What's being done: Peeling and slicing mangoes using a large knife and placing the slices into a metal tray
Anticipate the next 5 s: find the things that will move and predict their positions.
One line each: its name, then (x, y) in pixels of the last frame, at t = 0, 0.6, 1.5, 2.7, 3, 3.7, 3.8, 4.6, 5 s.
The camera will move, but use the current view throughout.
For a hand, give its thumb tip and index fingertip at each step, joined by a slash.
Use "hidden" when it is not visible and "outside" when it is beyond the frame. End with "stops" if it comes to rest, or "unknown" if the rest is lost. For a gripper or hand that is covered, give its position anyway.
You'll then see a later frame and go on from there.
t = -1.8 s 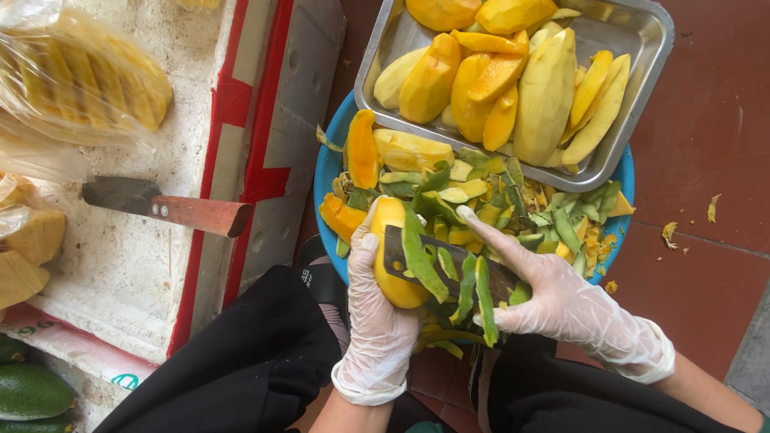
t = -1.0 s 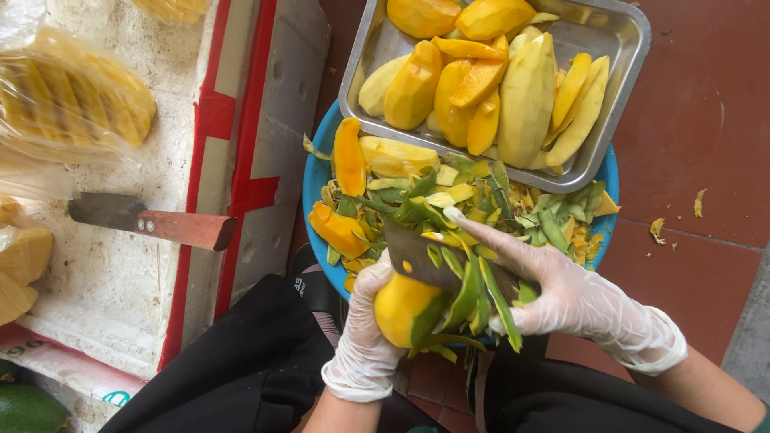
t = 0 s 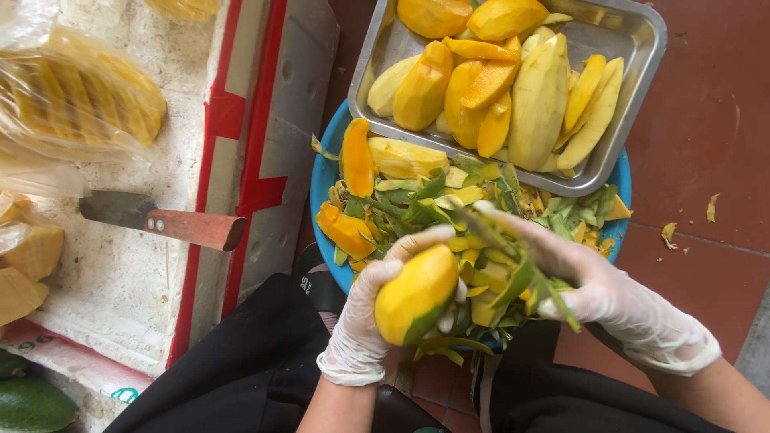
large cleaver with wooden handle: (511, 253) (463, 305) (461, 291) (478, 296) (470, 299) (453, 248) (465, 229) (462, 292) (460, 294)
mango being peeled and sliced: (416, 293) (389, 245) (390, 242) (395, 244) (390, 243) (415, 269) (423, 270) (388, 241) (389, 244)
left hand: (398, 267)/(449, 231) (359, 223)/(391, 197) (365, 231)/(374, 189) (365, 226)/(387, 189) (364, 225)/(374, 185) (397, 245)/(400, 195) (400, 241)/(414, 208) (356, 229)/(395, 210) (361, 232)/(376, 198)
right hand: (543, 316)/(486, 214) (508, 348)/(487, 232) (502, 335)/(476, 224) (516, 346)/(489, 228) (506, 343)/(486, 230) (471, 302)/(464, 189) (485, 281)/(472, 185) (503, 340)/(489, 228) (494, 344)/(473, 232)

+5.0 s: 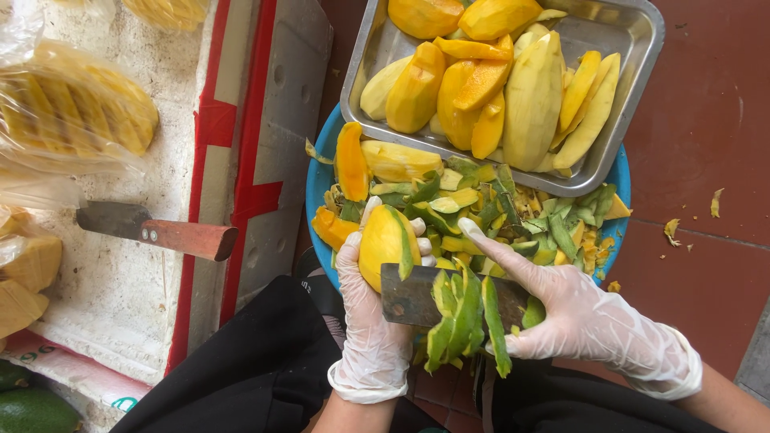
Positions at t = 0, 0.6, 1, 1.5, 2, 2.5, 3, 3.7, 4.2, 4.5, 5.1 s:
large cleaver with wooden handle: (462, 298) (470, 289) (462, 268) (471, 236) (478, 233) (498, 237) (518, 259) (567, 263) (567, 253) (664, 253) (572, 209)
mango being peeled and sliced: (389, 249) (398, 255) (429, 275) (437, 307) (414, 360) (501, 341) (478, 333) (428, 322) (431, 285) (398, 268) (474, 171)
left hand: (359, 237)/(375, 202) (376, 238)/(393, 198) (410, 246)/(432, 208) (421, 277)/(449, 238) (400, 361)/(467, 276) (520, 345)/(536, 255) (499, 330)/(509, 239) (426, 318)/(465, 233) (443, 287)/(422, 184) (381, 252)/(414, 187) (446, 144)/(468, 97)
right hand: (498, 349)/(474, 234) (504, 342)/(481, 230) (497, 326)/(476, 209) (495, 302)/(480, 194) (518, 275)/(506, 162) (555, 256)/(521, 165) (563, 287)/(543, 186) (599, 321)/(584, 221) (612, 317)/(584, 232) (731, 276)/(593, 214) (601, 285)/(529, 182)

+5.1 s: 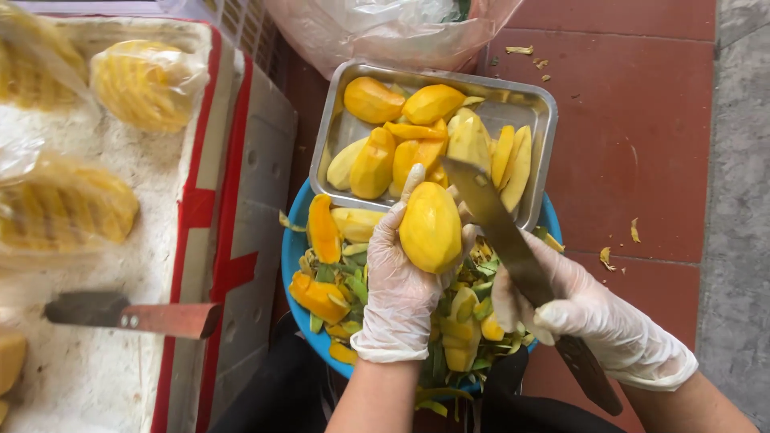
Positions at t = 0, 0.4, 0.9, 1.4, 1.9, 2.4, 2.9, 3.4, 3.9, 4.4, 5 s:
large cleaver with wooden handle: (515, 255) (463, 283) (460, 285) (460, 301) (455, 322) (458, 296) (458, 295) (461, 292) (463, 281) (462, 266) (463, 221)
mango being peeled and sliced: (431, 227) (433, 226) (440, 227) (442, 228) (444, 237) (436, 232) (447, 244) (446, 241) (451, 243) (455, 243) (467, 265)
left hand: (405, 207)/(418, 166) (404, 206)/(417, 174) (408, 210)/(420, 182) (413, 211)/(436, 172) (416, 197)/(454, 180) (432, 216)/(438, 184) (430, 212)/(456, 199) (427, 210)/(455, 198) (431, 221)/(461, 206) (429, 218)/(458, 204) (440, 208)/(467, 191)
right hand: (547, 317)/(478, 234) (486, 341)/(448, 230) (490, 345)/(459, 228) (502, 341)/(463, 234) (502, 369)/(465, 239) (494, 353)/(465, 236) (493, 341)/(459, 232) (496, 334)/(462, 224) (494, 326)/(465, 218) (486, 315)/(463, 217) (492, 251)/(479, 212)

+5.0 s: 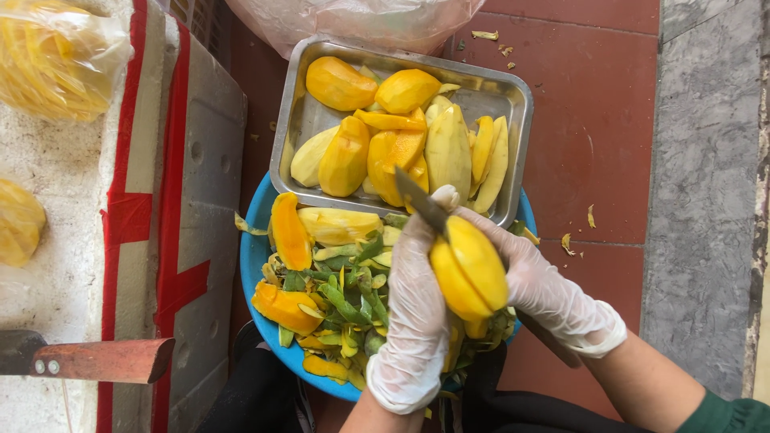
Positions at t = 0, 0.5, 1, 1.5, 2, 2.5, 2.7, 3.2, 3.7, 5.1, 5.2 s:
large cleaver with wooden handle: (443, 224) (482, 213) (464, 117) (496, 100) (519, 106) (544, 119) (551, 120) (565, 143) (455, 320) (446, 258) (445, 256)
mango being peeled and sliced: (457, 279) (412, 249) (416, 240) (427, 230) (430, 233) (431, 234) (428, 237) (401, 229) (378, 222) (426, 240) (425, 239)
thick rounded mango cheek: (479, 259) (499, 228) (456, 147) (486, 134) (500, 151) (500, 147) (499, 130) stops
left hand: (427, 215)/(455, 195) (386, 217)/(411, 176) (393, 212)/(422, 160) (407, 201)/(422, 154) (413, 204)/(420, 161) (414, 206)/(423, 165) (414, 207)/(425, 164) (379, 210)/(393, 151) (348, 195)/(363, 147) (400, 203)/(426, 166) (401, 203)/(427, 166)
right hand: (475, 257)/(458, 213) (478, 274)/(468, 189) (488, 185)/(483, 96) (502, 172)/(517, 88) (518, 168)/(530, 111) (516, 141)/(549, 87) (532, 138)/(565, 82) (566, 172)/(549, 108) (486, 371)/(461, 257) (461, 320)/(452, 229) (459, 318)/(453, 222)

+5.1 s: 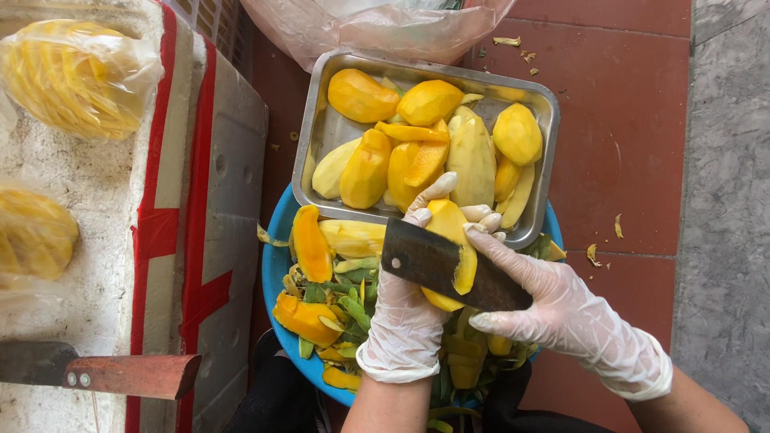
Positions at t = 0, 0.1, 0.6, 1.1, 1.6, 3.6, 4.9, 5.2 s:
large cleaver with wooden handle: (463, 269) (463, 268) (470, 245) (479, 231) (493, 212) hidden (462, 335) (454, 323)
mango being peeled and sliced: (443, 253) (442, 252) (459, 259) (453, 277) (441, 255) (409, 237) (416, 247) (423, 242)
thin curved mango sliver: (464, 265) (464, 263) (474, 241) (481, 249) (495, 230) hidden hidden hidden
left hand: (416, 215)/(442, 177) (417, 215)/(443, 177) (420, 219)/(449, 184) (437, 239)/(463, 219) (422, 237)/(456, 195) (387, 211)/(411, 162) (390, 212)/(416, 177) (398, 222)/(423, 184)
right hand: (479, 333)/(469, 240) (477, 332)/(470, 231) (479, 313)/(482, 211) (488, 298)/(484, 200) (511, 281)/(491, 195) (596, 418)/(508, 297) (502, 389)/(462, 284) (491, 372)/(459, 270)

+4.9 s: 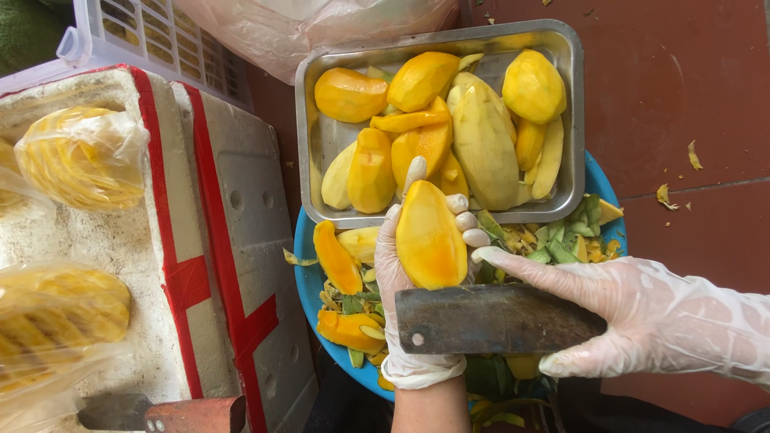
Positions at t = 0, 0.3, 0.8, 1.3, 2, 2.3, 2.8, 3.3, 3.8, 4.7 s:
large cleaver with wooden handle: (505, 318) (492, 308) (481, 262) (482, 281) (488, 272) (481, 261) (488, 236) (488, 213) (541, 84) (580, 27)
mango being peeled and sliced: (431, 238) (437, 232) (459, 221) (435, 217) (437, 213) (434, 214) (449, 239) (479, 258) (456, 241) (439, 231)
long flat mango slice: hidden hidden (461, 225) (433, 221) (436, 218) (432, 224) (444, 227) (472, 240) (520, 113) (492, 107)
left hand: (394, 211)/(413, 165) (404, 218)/(423, 171) (431, 207)/(450, 157) (418, 198)/(440, 151) (434, 194)/(451, 148) (433, 203)/(450, 152) (452, 211)/(436, 159) (448, 205)/(475, 167) (426, 219)/(458, 168) (392, 210)/(419, 163)
right hand: (562, 370)/(497, 262) (543, 354)/(486, 250) (530, 312)/(478, 216) (524, 324)/(482, 226) (524, 319)/(492, 208) (520, 316)/(488, 202) (516, 301)/(494, 188) (510, 284)/(479, 177) (559, 163)/(557, 52) (577, 101)/outside

